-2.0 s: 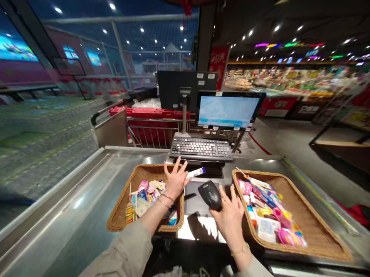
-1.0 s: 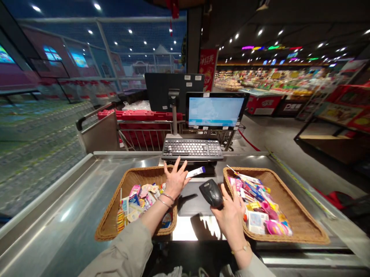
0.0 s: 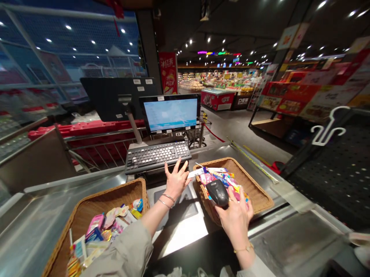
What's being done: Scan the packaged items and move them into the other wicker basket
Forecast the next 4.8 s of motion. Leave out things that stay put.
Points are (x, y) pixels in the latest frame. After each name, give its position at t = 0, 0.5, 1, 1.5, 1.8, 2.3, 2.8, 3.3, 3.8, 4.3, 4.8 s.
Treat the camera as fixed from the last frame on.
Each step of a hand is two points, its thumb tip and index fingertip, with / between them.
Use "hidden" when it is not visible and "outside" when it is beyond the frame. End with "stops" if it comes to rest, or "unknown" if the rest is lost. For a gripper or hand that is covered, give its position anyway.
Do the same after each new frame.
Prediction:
black barcode scanner: (218, 192) (232, 192) (243, 192) (227, 187) (211, 185) (186, 192) (169, 201) (160, 205) (160, 205) (161, 204) (163, 202)
long white and blue candy packet: (195, 172) (208, 173) (218, 176) (207, 185) stops
left hand: (191, 177)/(190, 175) (204, 176)/(203, 174) (215, 180)/(219, 173) (202, 176)/(203, 167) (187, 180)/(185, 169) (153, 197)/(152, 186) (125, 218)/(124, 206) (105, 240)/(108, 227) (92, 262)/(100, 243) (89, 270)/(102, 245) (93, 271)/(111, 245)
right hand: (219, 201)/(227, 190) (232, 199)/(239, 192) (243, 199)/(253, 191) (227, 194)/(235, 185) (212, 193)/(218, 183) (190, 201)/(193, 188) (173, 210)/(175, 200) (164, 214)/(166, 207) (164, 214)/(166, 206) (164, 213)/(166, 206) (166, 211)/(168, 205)

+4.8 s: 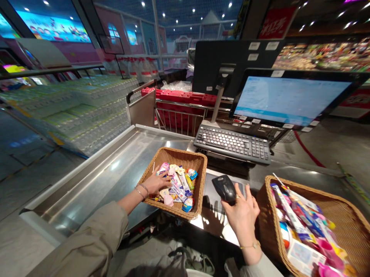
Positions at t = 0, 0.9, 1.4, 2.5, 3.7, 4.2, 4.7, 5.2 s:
black barcode scanner: (224, 189) (228, 190) (231, 191) (229, 191) (231, 194) (236, 195) (258, 202) (299, 225)
pink and cream spoon-shaped candy pack: hidden (175, 183) (189, 175) (211, 168) (220, 171) (227, 171) (243, 174) (274, 188)
left hand: (159, 194)/(172, 188) (171, 187)/(175, 184) (183, 178)/(187, 171) (207, 174)/(207, 165) (216, 176)/(217, 167) (224, 178)/(222, 167) (238, 181)/(236, 170) (264, 193)/(265, 182)
right hand: (226, 199)/(228, 194) (230, 200)/(232, 195) (233, 203)/(236, 195) (233, 204)/(234, 198) (235, 208)/(235, 202) (240, 208)/(241, 199) (262, 217)/(267, 206) (297, 236)/(319, 231)

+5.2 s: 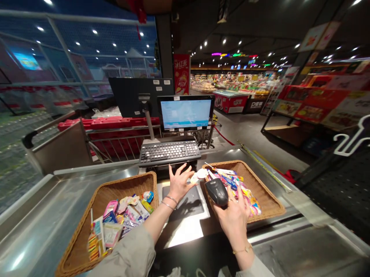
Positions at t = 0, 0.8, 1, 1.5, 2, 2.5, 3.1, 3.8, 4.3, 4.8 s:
black barcode scanner: (217, 192) (246, 196) (251, 198) (256, 200) (242, 195) (213, 188) (182, 192) (165, 199) stops
pink and cream spoon-shaped candy pack: (199, 175) (224, 180) (227, 185) (235, 199) hidden hidden (230, 204) stops
left hand: (196, 182)/(195, 174) (220, 186)/(219, 178) (223, 190)/(224, 181) (231, 197)/(235, 185) (224, 190)/(225, 178) (200, 189)/(199, 176) (169, 196)/(167, 183) (136, 211)/(136, 198) (114, 224)/(119, 213) (124, 231)/(122, 234)
right hand: (217, 200)/(226, 189) (246, 203)/(255, 196) (250, 204)/(261, 197) (254, 206)/(265, 202) (241, 201)/(250, 196) (213, 195)/(221, 184) (185, 200)/(188, 188) (168, 208)/(171, 201) stops

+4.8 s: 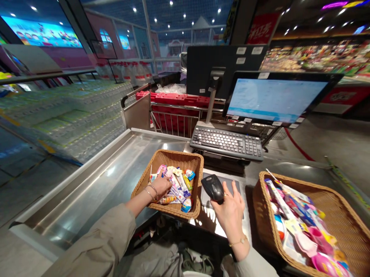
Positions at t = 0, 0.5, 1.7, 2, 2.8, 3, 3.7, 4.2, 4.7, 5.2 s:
black barcode scanner: (213, 188) (217, 189) (224, 191) (225, 192) (225, 193) (225, 192) (227, 191) (232, 190) (233, 192) (234, 193)
flat pink box with white label: hidden (173, 181) (180, 193) (181, 193) (183, 185) (185, 177) (194, 167) (205, 169) (214, 171) (218, 172)
left hand: (169, 191)/(167, 192) (179, 175)/(178, 172) (175, 195)/(180, 183) (172, 196)/(183, 182) (177, 193)/(181, 177) (180, 187)/(182, 170) (190, 175)/(188, 160) (201, 178)/(199, 162) (209, 179)/(208, 163) (213, 180)/(213, 165)
right hand: (216, 198)/(219, 189) (218, 199)/(221, 195) (227, 202)/(231, 193) (227, 202)/(232, 192) (228, 203)/(230, 196) (228, 204)/(230, 196) (231, 203)/(232, 196) (235, 204)/(237, 195) (238, 205)/(240, 195) (238, 207)/(239, 197)

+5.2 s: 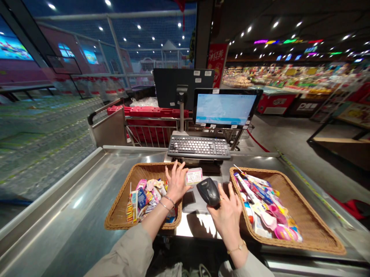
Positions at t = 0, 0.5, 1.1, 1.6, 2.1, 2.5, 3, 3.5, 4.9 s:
black barcode scanner: (208, 192) (207, 193) (207, 193) (207, 192) (217, 192) (228, 193) (244, 198) (261, 206) (326, 241)
flat pink box with white label: (194, 176) (194, 176) (195, 175) (195, 175) (201, 174) (210, 175) (224, 177) (237, 181) (276, 211)
left hand: (191, 184)/(189, 170) (191, 183)/(189, 170) (192, 182)/(190, 170) (192, 182)/(190, 169) (199, 183)/(196, 168) (207, 184)/(206, 168) (221, 186)/(220, 169) (236, 190)/(236, 173) (271, 215)/(282, 199)
right hand: (212, 203)/(213, 195) (211, 204)/(212, 196) (211, 204)/(211, 198) (211, 203)/(211, 197) (220, 203)/(221, 194) (232, 204)/(233, 196) (243, 206)/(252, 199) (260, 213)/(275, 206) (324, 250)/(329, 247)

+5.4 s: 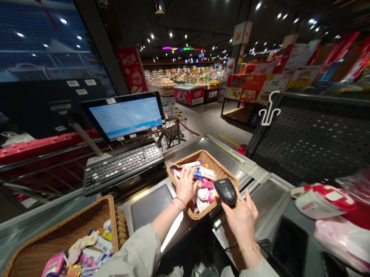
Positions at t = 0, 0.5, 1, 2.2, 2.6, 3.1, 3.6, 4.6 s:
black barcode scanner: (225, 192) (201, 188) hidden (137, 212) (133, 216) (131, 219) (132, 219) (135, 217)
dark blue snack packet: outside outside outside outside hidden hidden hidden (75, 252)
left hand: (198, 181)/(195, 168) (178, 184)/(170, 171) (153, 195)/(141, 184) (104, 236)/(87, 228) (79, 259)/(62, 251) outside/(49, 270) outside/(51, 274) (89, 253)/(70, 233)
right hand: (224, 199)/(230, 191) (199, 197)/(207, 184) unknown

